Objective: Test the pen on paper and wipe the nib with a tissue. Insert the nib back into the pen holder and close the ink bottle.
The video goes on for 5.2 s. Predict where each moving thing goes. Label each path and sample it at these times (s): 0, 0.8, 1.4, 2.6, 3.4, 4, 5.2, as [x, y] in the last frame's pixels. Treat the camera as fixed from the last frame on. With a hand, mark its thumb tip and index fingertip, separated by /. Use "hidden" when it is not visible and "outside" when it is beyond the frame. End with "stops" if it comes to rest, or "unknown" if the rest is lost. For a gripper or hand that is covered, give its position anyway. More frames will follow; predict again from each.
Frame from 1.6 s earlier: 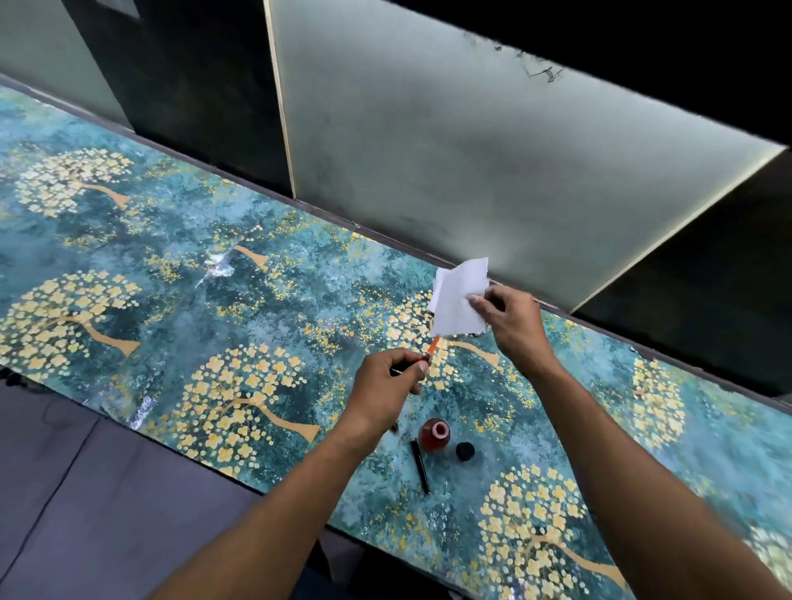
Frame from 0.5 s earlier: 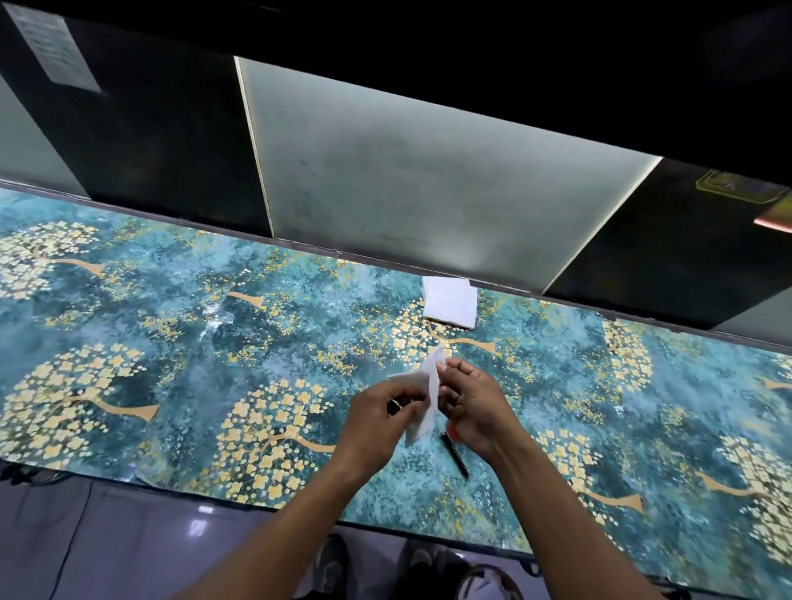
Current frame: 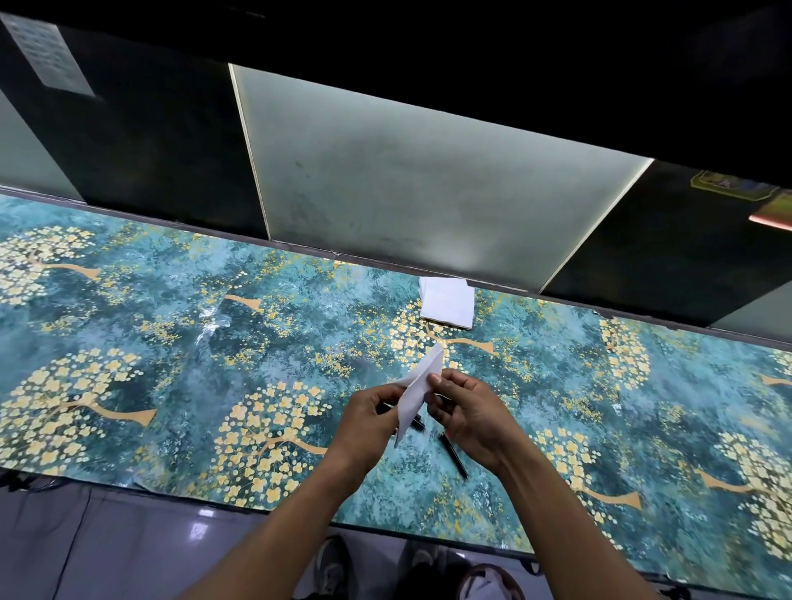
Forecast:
white tissue sheet: [417, 390] [453, 385] [463, 390] [500, 364] stops
orange pen nib insert: hidden hidden [459, 403] [454, 390] [417, 408] [406, 419] [408, 403]
black pen barrel: [453, 456] [453, 456] [453, 456] [453, 456] [453, 456] [434, 455] [421, 435]
left hand: [418, 399]/[428, 396] [439, 398]/[448, 391] [447, 418]/[451, 412] [448, 405]/[453, 402] [424, 427]/[425, 429] [412, 437]/[410, 437] [415, 423]/[415, 416]
right hand: [429, 379]/[426, 381] [463, 381]/[458, 384] [480, 381]/[476, 384] [517, 367]/[529, 355] [483, 440]/[488, 439] [441, 469]/[446, 472] [419, 452]/[421, 447]

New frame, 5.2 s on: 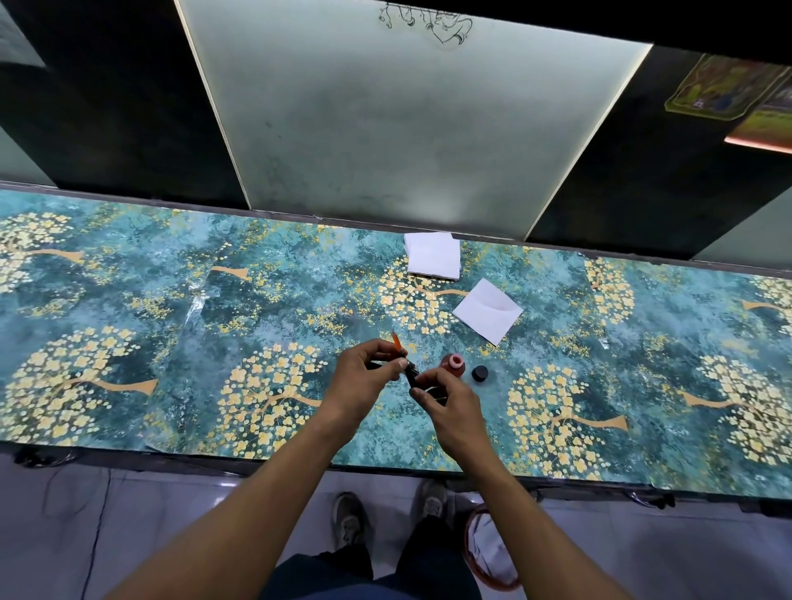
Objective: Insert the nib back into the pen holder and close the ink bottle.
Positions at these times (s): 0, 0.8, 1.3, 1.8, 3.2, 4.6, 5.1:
orange pen nib insert: [397, 344] [387, 362] hidden hidden hidden hidden hidden
black pen barrel: [413, 376] [405, 374] [370, 368] [360, 370] [384, 375] [395, 384] [397, 380]
left hand: [405, 362]/[405, 356] [389, 369]/[393, 358] [372, 370]/[377, 354] [364, 370]/[360, 359] [387, 371]/[390, 362] [399, 379]/[401, 371] [402, 374]/[405, 367]
right hand: [412, 390]/[414, 386] [403, 381]/[404, 374] [405, 359]/[405, 357] [413, 356]/[408, 353] [403, 347]/[404, 339] [410, 350]/[417, 356] [414, 348]/[416, 349]

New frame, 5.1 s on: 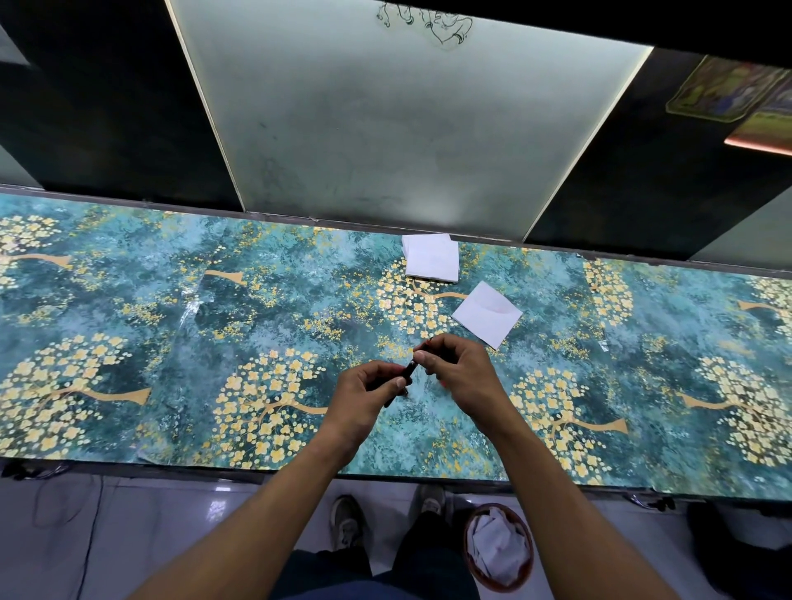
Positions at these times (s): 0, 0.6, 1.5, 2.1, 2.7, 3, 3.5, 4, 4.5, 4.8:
black pen barrel: [397, 388] [387, 379] [348, 367] [369, 378] [389, 391] [399, 397] [405, 407] [417, 410] [404, 404] [409, 380]
black pen grip section: [411, 366] [401, 357] [358, 333] [380, 342] [404, 354] hidden hidden hidden hidden hidden
black pen cap with metal clip: [395, 373] [395, 373] [393, 366] [400, 330] [412, 336] [413, 351] [419, 358] [434, 359] [410, 360] [414, 355]
left hand: [402, 382]/[405, 375] [391, 378]/[395, 370] [351, 362]/[351, 352] [373, 372]/[372, 363] [395, 384]/[394, 376] [404, 388]/[402, 379] [411, 394]/[411, 383] [426, 392]/[424, 387] [412, 388]/[405, 386] [413, 380]/[409, 380]
right hand: [415, 356]/[416, 356] [399, 350]/[408, 356] [386, 367]/[393, 365] [407, 318]/[406, 321] [418, 323]/[419, 323] [419, 337]/[420, 336] [427, 344]/[424, 343] [442, 350]/[440, 345] [495, 349]/[493, 350] [498, 358]/[498, 358]

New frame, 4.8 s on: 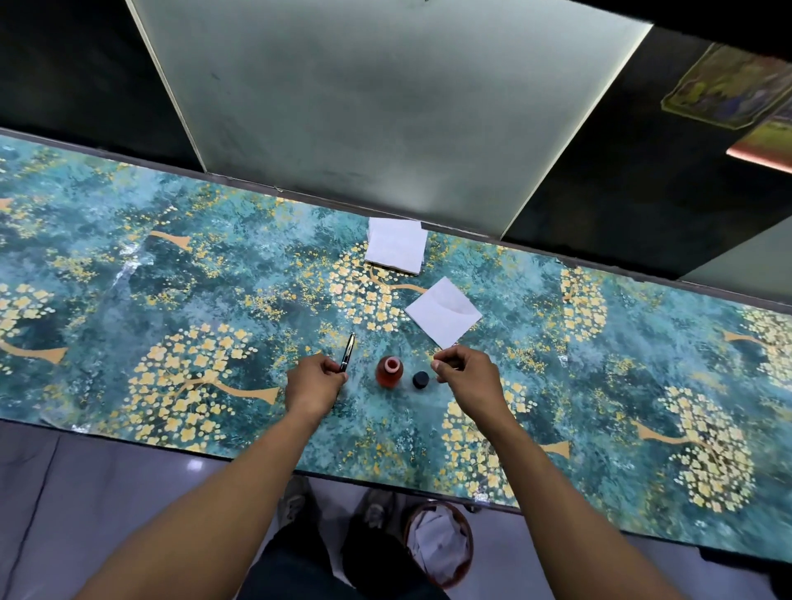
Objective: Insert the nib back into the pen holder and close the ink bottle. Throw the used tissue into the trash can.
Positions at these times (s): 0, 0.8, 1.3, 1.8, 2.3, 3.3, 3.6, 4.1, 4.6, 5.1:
black ink bottle cap: [421, 380] [421, 357] [395, 360] stops
left hand: [345, 374]/[339, 373] [391, 381]/[384, 352] [394, 377]/[391, 357] [384, 377]/[392, 358] [388, 375]/[391, 357] [383, 378]/[391, 358] [386, 377]/[390, 357] [380, 377]/[388, 359] [385, 386]/[377, 350] [381, 395]/[369, 366]
right hand: [434, 363]/[435, 362] [417, 366]/[416, 351] [399, 364]/[390, 354] [383, 362]/[402, 354] [391, 366]/[387, 347] [388, 365]/[398, 355] [391, 368]/[389, 357] [386, 363]/[395, 354] [435, 334]/[444, 330] [451, 325]/[460, 309]

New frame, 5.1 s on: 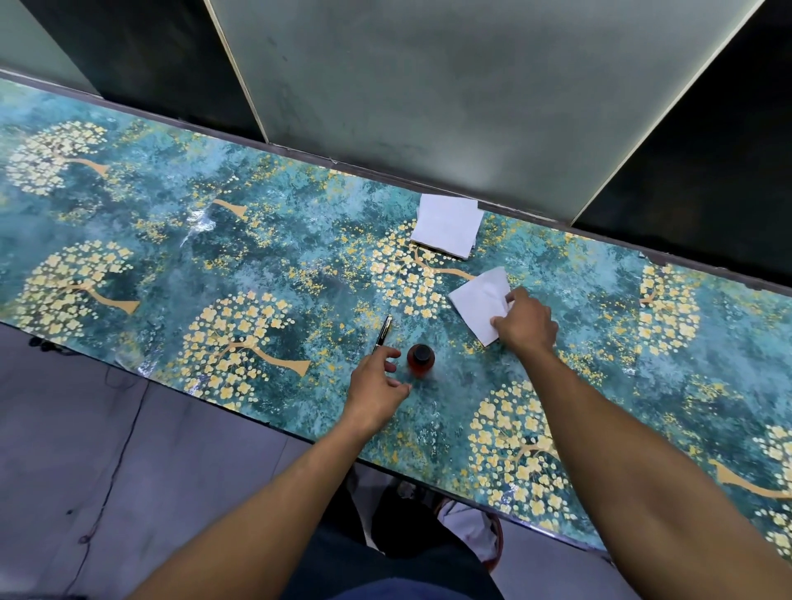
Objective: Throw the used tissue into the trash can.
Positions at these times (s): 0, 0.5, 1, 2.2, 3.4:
white tissue sheet: [481, 303] [481, 345] [403, 429] outside [465, 537]
left hand: [407, 385]/[399, 352] [427, 406]/[414, 388] [395, 447]/[403, 436] outside/[441, 586] [419, 548]/[437, 521]
right hand: [495, 319]/[509, 303] [487, 361]/[485, 362] [418, 438]/[411, 439] outside [451, 545]/[463, 540]

